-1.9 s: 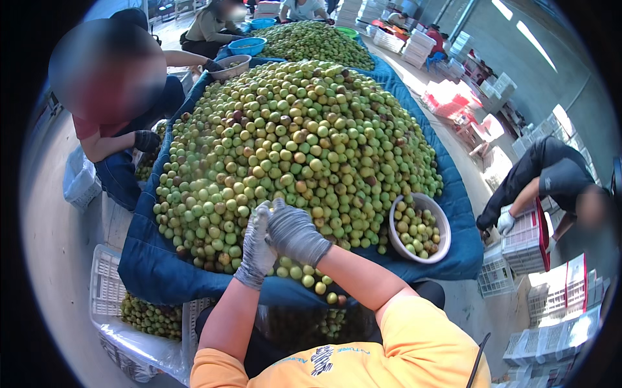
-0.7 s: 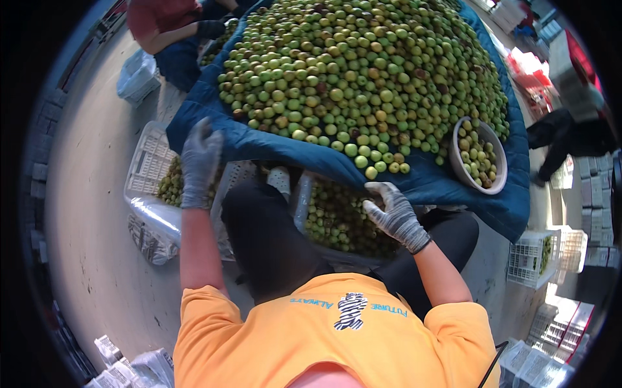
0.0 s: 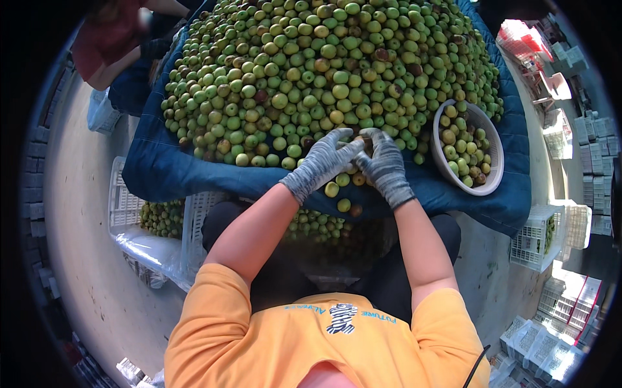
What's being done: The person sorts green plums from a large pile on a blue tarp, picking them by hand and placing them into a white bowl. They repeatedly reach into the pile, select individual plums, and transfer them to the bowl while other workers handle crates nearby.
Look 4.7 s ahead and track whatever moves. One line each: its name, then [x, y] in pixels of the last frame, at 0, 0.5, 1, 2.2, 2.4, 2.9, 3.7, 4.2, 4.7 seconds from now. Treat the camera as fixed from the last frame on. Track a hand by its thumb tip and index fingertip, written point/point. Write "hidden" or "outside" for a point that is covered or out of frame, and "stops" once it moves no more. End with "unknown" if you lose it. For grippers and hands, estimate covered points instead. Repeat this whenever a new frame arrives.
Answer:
handful of yellowish-brown plums: [356, 145] [324, 131] [322, 115] [306, 117] [304, 118] [296, 113] [281, 101] [286, 102] [253, 86]
left hand: [361, 145]/[352, 137] [325, 125]/[332, 120] [330, 107]/[334, 102] [311, 95]/[316, 106] [306, 98]/[319, 104] [296, 93]/[308, 101] [287, 96]/[288, 78] [285, 76]/[296, 72] [247, 71]/[252, 63]
right hand: [357, 151]/[363, 133] [419, 84]/[428, 76] [354, 81]/[365, 69] outside outside outside [321, 89]/[324, 83] [294, 75]/[291, 63] [259, 40]/[270, 32]

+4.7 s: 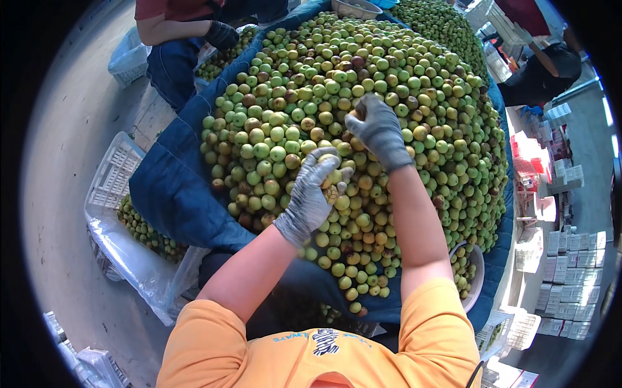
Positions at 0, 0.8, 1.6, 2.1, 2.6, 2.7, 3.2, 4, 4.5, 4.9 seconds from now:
left hand: [333, 163]/[339, 153] [332, 172]/[331, 153] [337, 163]/[333, 145] [336, 175]/[338, 153] [343, 196]/[354, 171] [346, 198]/[356, 175] [339, 170]/[336, 152] [145, 140]/[124, 128] [305, 159]/[310, 138] [301, 162]/[295, 150]
right hand: [347, 120]/[358, 114] [313, 139]/[322, 129] [333, 87]/[344, 77] [324, 165]/[339, 134] [328, 184]/[345, 143] [328, 186]/[345, 146] [419, 172]/[435, 159] [431, 182]/[454, 170] [415, 183]/[439, 168] [419, 132]/[442, 115]

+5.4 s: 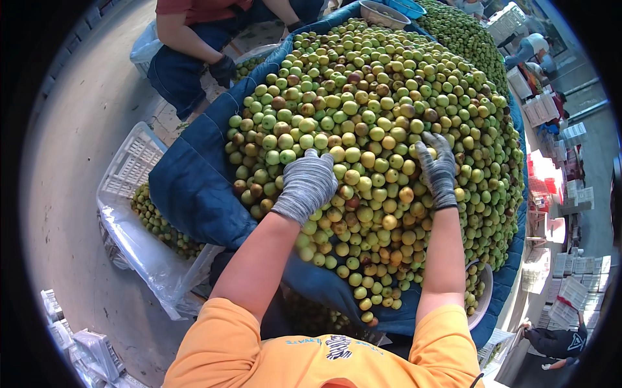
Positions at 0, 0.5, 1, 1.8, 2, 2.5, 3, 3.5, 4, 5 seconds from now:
handful of yellow-red plums: hidden hidden hidden hidden [328, 154] [357, 167] [345, 149] [315, 152] [317, 157] [340, 166]
left hand: [329, 175]/[319, 164] [327, 170]/[314, 158] [313, 147]/[305, 137] [317, 151]/[322, 142] [341, 156]/[341, 153] [374, 175]/[366, 157] [351, 157]/[353, 133] [316, 142]/[318, 120] [331, 138]/[334, 130] [363, 161]/[354, 161]
right hand: [414, 146]/[424, 134] [359, 149]/[372, 130] [315, 130]/[316, 111] [407, 135]/[414, 124] [402, 141]/[414, 131] [376, 198]/[383, 179] [455, 187]/[465, 179] [427, 157]/[430, 147] [373, 201]/[379, 189] [400, 268]/[403, 251]

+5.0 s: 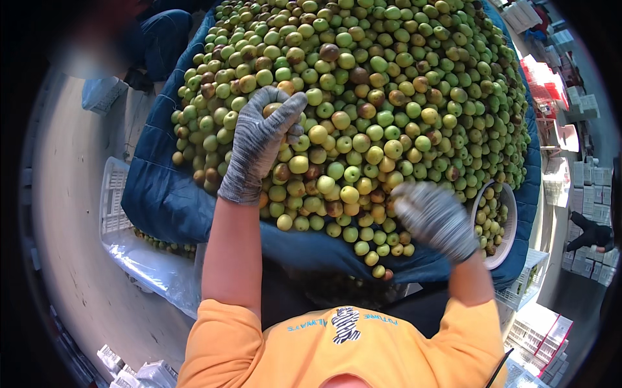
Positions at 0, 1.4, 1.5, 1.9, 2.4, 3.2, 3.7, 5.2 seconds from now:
handful of yellow-red plums: [279, 114] [352, 167] [337, 150] [322, 135] [321, 135] [326, 135] [330, 144] [323, 131]
left hand: [302, 99]/[295, 102] [346, 149]/[367, 127] [327, 137]/[349, 112] [318, 124]/[333, 103] [322, 119]/[328, 104] [320, 113]/[332, 104] [334, 128]/[342, 99] [327, 125]/[325, 93]
right hand: [401, 211]/[399, 190] [393, 172]/[395, 150] [421, 149]/[423, 133] [483, 35]/[485, 35] [434, 70]/[442, 55] [417, 59]/[434, 55] [329, 112]/[335, 114] [417, 68]/[419, 47]

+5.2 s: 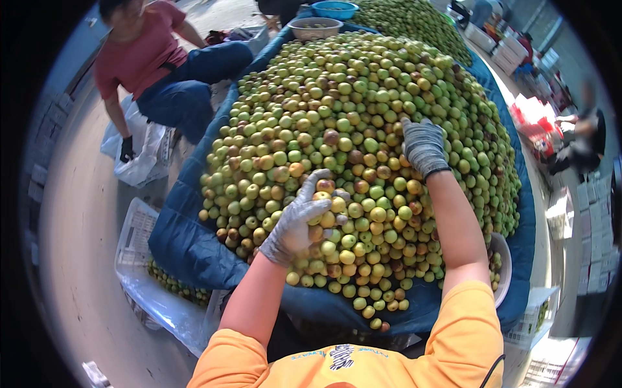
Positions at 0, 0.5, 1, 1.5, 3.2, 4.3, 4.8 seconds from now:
handful of yellow-red plums: [326, 206] [317, 217] [284, 289] hidden hidden hidden hidden
left hand: [328, 202]/[328, 174] [327, 212]/[322, 182] [290, 290]/[274, 248] [152, 269]/[127, 275] [364, 236]/[351, 184] [336, 201]/[335, 185] [337, 204]/[339, 190]
right hand: [406, 143]/[407, 123] [346, 206]/[351, 189] [303, 299]/[300, 275] [260, 331]/[246, 304] [350, 126]/[359, 108] [398, 147]/[403, 138] [365, 130]/[376, 106]

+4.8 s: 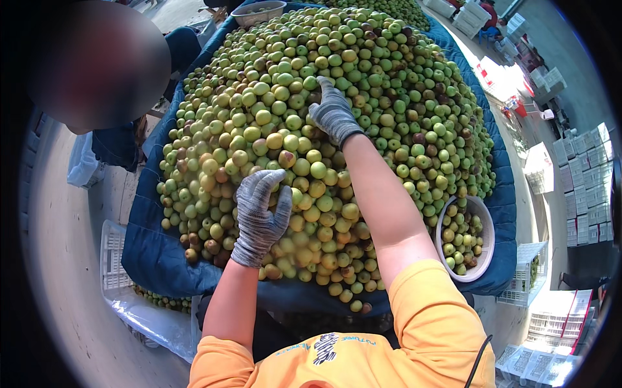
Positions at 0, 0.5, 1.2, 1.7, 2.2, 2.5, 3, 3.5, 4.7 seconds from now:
left hand: [285, 190]/[284, 175] [298, 191]/[285, 165] [285, 193]/[289, 181] [283, 196]/[288, 177] [260, 185]/[292, 173] [250, 186]/[274, 169] [257, 198]/[271, 177] [264, 199]/[278, 178] [263, 190]/[278, 170]
right hand: [311, 106]/[321, 79] [294, 138]/[301, 120] [383, 87]/[397, 73] [382, 93]/[392, 84] [277, 208]/[269, 172] [318, 136]/[323, 108] [406, 79]/[410, 66] [397, 71]/[395, 58] [318, 145]/[315, 131]

